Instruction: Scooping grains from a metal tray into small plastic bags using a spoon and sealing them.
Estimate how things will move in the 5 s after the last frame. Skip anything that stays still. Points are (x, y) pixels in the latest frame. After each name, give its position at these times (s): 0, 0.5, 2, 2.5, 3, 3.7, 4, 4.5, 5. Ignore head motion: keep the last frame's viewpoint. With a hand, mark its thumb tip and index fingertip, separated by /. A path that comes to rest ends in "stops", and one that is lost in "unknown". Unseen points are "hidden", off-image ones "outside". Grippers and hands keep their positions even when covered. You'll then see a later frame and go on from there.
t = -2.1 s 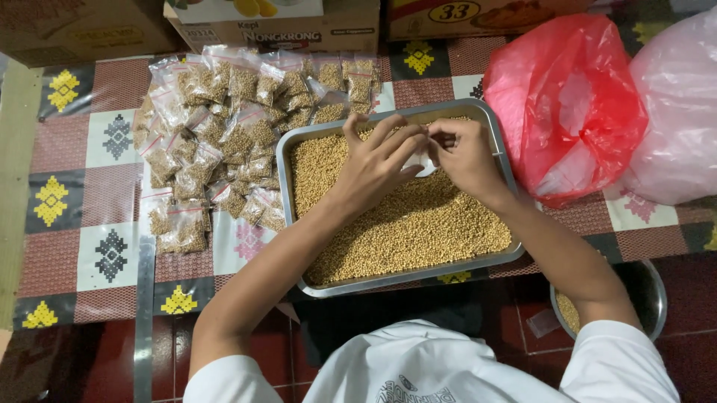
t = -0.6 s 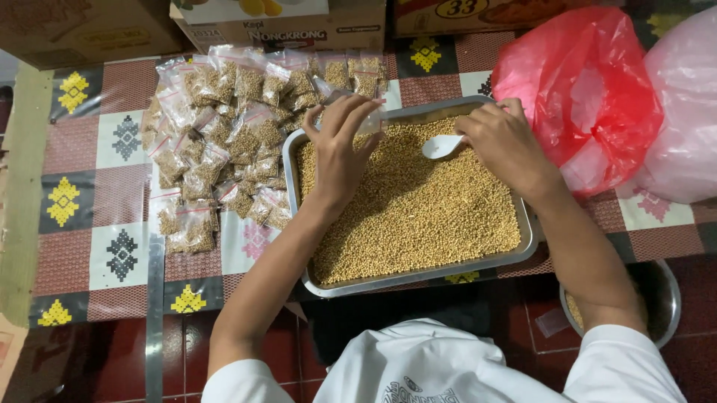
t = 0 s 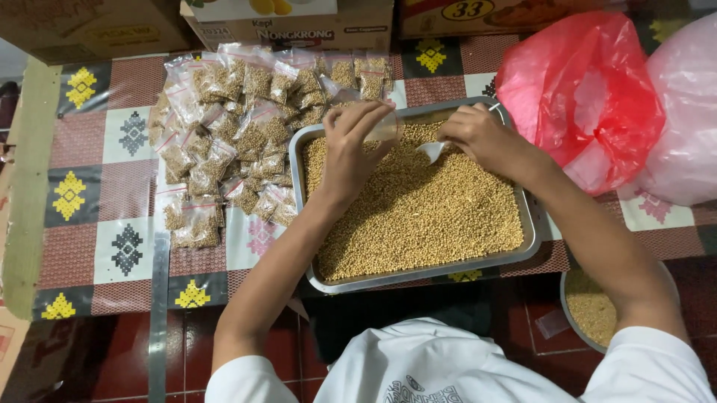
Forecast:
white plastic spoon: (436, 149) (430, 151) (448, 120) (436, 156) stops
small clear zip bag: (383, 127) (383, 136) (380, 129) (390, 143) (399, 148) (405, 157) (406, 154) (414, 165) (414, 169)
left hand: (394, 137)/(394, 107) (398, 145)/(397, 114) (383, 137)/(385, 104) (390, 138)/(392, 111) (392, 138)/(385, 118) (398, 142)/(387, 128) (402, 150)/(395, 116) (403, 182)/(404, 166) (400, 188)/(402, 173)
right hand: (444, 142)/(444, 137) (439, 143)/(437, 138) (472, 106)/(469, 107) (446, 148)/(445, 138) (412, 140)/(412, 137) (408, 145)/(413, 143) (409, 133)/(415, 138) (419, 126)/(417, 127) (413, 145)/(419, 155)

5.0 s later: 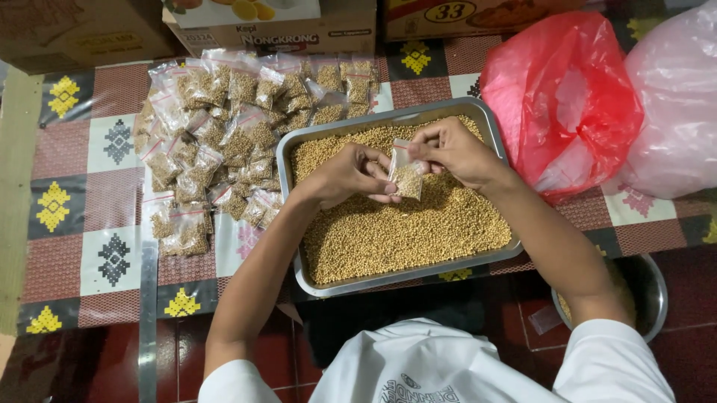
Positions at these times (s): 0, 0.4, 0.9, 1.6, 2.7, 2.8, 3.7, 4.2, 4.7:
small clear zip bag: (408, 171) (388, 126) (233, 69) (233, 67) hidden hidden hidden hidden hidden
small clear zip bag: hidden hidden hidden hidden (413, 132) (410, 141) (418, 143) (422, 156) (420, 157)
left hand: (393, 190)/(396, 175) (381, 149)/(380, 131) (237, 94)/(239, 79) (254, 90)/(242, 89) (357, 136)/(361, 132) (390, 163)/(392, 158) (411, 160)/(418, 142) (421, 172)/(422, 139) (417, 170)/(420, 140)
right hand: (405, 148)/(412, 157) (509, 70)/(495, 75) (561, 89)/(559, 92) (572, 83)/(567, 84) (436, 135)/(436, 108) (432, 139)/(436, 115) (427, 147)/(418, 142) (426, 143)/(414, 156) (419, 156)/(416, 149)

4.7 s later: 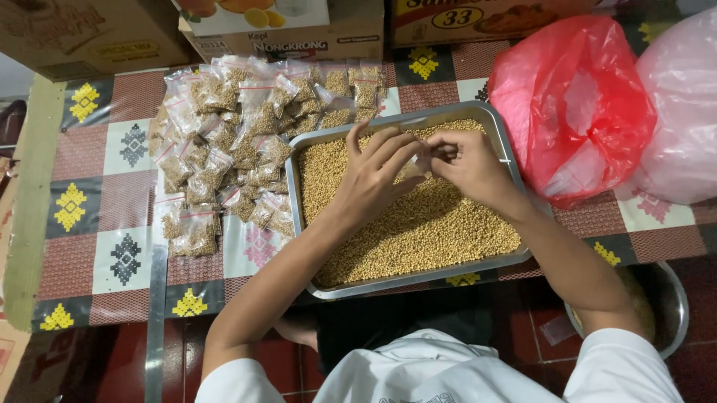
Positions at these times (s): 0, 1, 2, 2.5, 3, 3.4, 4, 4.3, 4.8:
white plastic spoon: hidden (442, 149) (446, 138) (390, 153) (385, 146) (439, 155) (434, 161) stops
small clear zip bag: (422, 160) (375, 141) (378, 159) (376, 162) (373, 157) (381, 148) (398, 159) (401, 168) (402, 172)
left hand: (420, 173)/(423, 143) (390, 145)/(387, 116) (395, 164)/(392, 137) (395, 167)/(392, 138) (392, 160)/(386, 133) (394, 158)/(386, 130) (399, 160)/(388, 142) (390, 154)/(386, 141) (396, 161)/(390, 138)
right hand: (422, 159)/(419, 151) (468, 141)/(458, 139) (477, 120)/(465, 125) (411, 137)/(417, 143) (415, 121)/(425, 133) (472, 129)/(464, 139) (405, 159)/(402, 151) (408, 156)/(405, 146) (401, 164)/(402, 159)

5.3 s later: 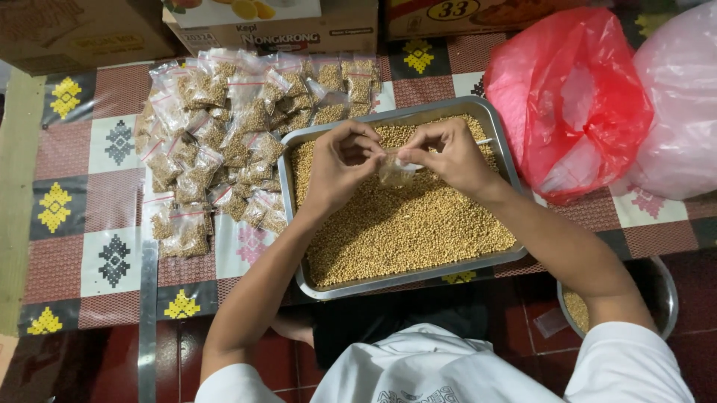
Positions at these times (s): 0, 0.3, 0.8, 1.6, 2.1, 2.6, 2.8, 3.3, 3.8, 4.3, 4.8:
small clear zip bag: (394, 169) (397, 163) (402, 169) (396, 158) (214, 75) (216, 76) (216, 76) hidden hidden hidden hidden
small clear zip bag: hidden hidden hidden hidden hidden (569, 96) (579, 89) (457, 115) (409, 137) (417, 137) (422, 149)
left hand: (387, 155)/(379, 136) (380, 147)/(373, 127) (393, 175)/(393, 160) (388, 174)/(388, 160) (224, 101)/(195, 74) (215, 99)/(188, 81) (215, 93)/(192, 74) (360, 116)/(356, 96) (405, 140)/(395, 121) (419, 157)/(419, 124) (407, 159)/(412, 145)
right hand: (399, 156)/(401, 156) (406, 143)/(409, 148) (415, 143)/(410, 151) (428, 130)/(418, 139) (579, 85)/(574, 92) (577, 77)/(575, 75) (620, 65)/(602, 59) (467, 107)/(468, 78) (424, 136)/(418, 136) (428, 150)/(429, 154) (411, 158)/(419, 164)

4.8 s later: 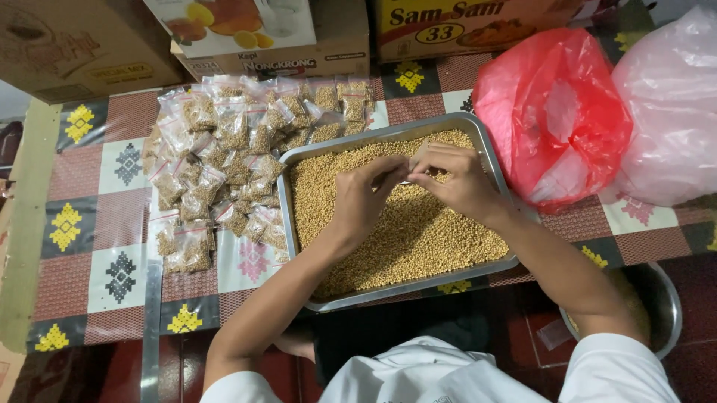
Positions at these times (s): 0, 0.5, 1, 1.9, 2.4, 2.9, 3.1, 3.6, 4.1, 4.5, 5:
white plastic spoon: (417, 174) (417, 174) (417, 174) (421, 161) (410, 171) (415, 157) (418, 148) (412, 147) (411, 149) (439, 164) (416, 172)
small clear zip bag: (414, 163) (411, 168) (414, 173) (365, 152) (358, 154) (370, 160) (370, 161) (371, 165) (374, 163) (373, 163) (387, 173)
left hand: (401, 173)/(405, 160) (416, 178)/(417, 159) (416, 184)/(420, 163) (382, 159)/(377, 134) (376, 160)/(369, 133) (385, 168)/(378, 142) stops
right hand: (404, 172)/(412, 178) (418, 171)/(412, 169) (419, 166)/(416, 166) (440, 160)/(435, 151) (424, 167)/(421, 167) (432, 149)/(429, 147) (438, 138)/(437, 136) (439, 125)/(422, 130) (438, 129)/(423, 127) (458, 159)/(457, 153) (414, 171)/(410, 160)

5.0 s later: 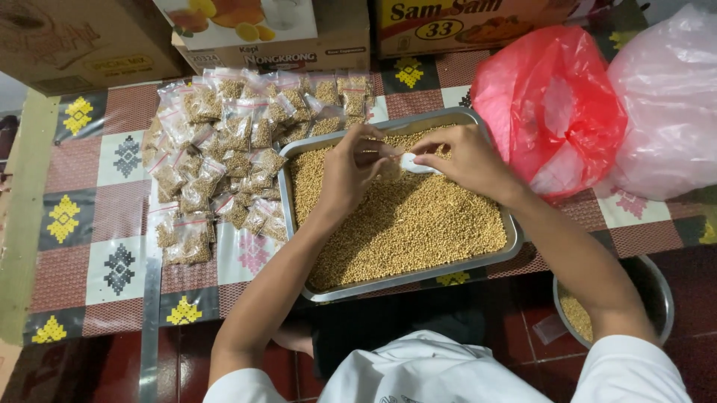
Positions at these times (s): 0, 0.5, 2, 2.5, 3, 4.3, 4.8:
small clear zip bag: (390, 165) (395, 161) (401, 162) (400, 158) (407, 166) (411, 165) (390, 148)
left hand: (385, 160)/(380, 135) (393, 156)/(384, 142) (399, 166)/(388, 150) (400, 157)/(398, 150) (402, 163)/(401, 162) (405, 170)/(398, 139) (386, 148)/(370, 138)
right hand: (416, 162)/(413, 152) (394, 170)/(395, 141) (414, 160)/(413, 138) (410, 155)/(417, 150) (412, 162)/(412, 161) (424, 147)/(422, 158) (460, 107)/(459, 115)

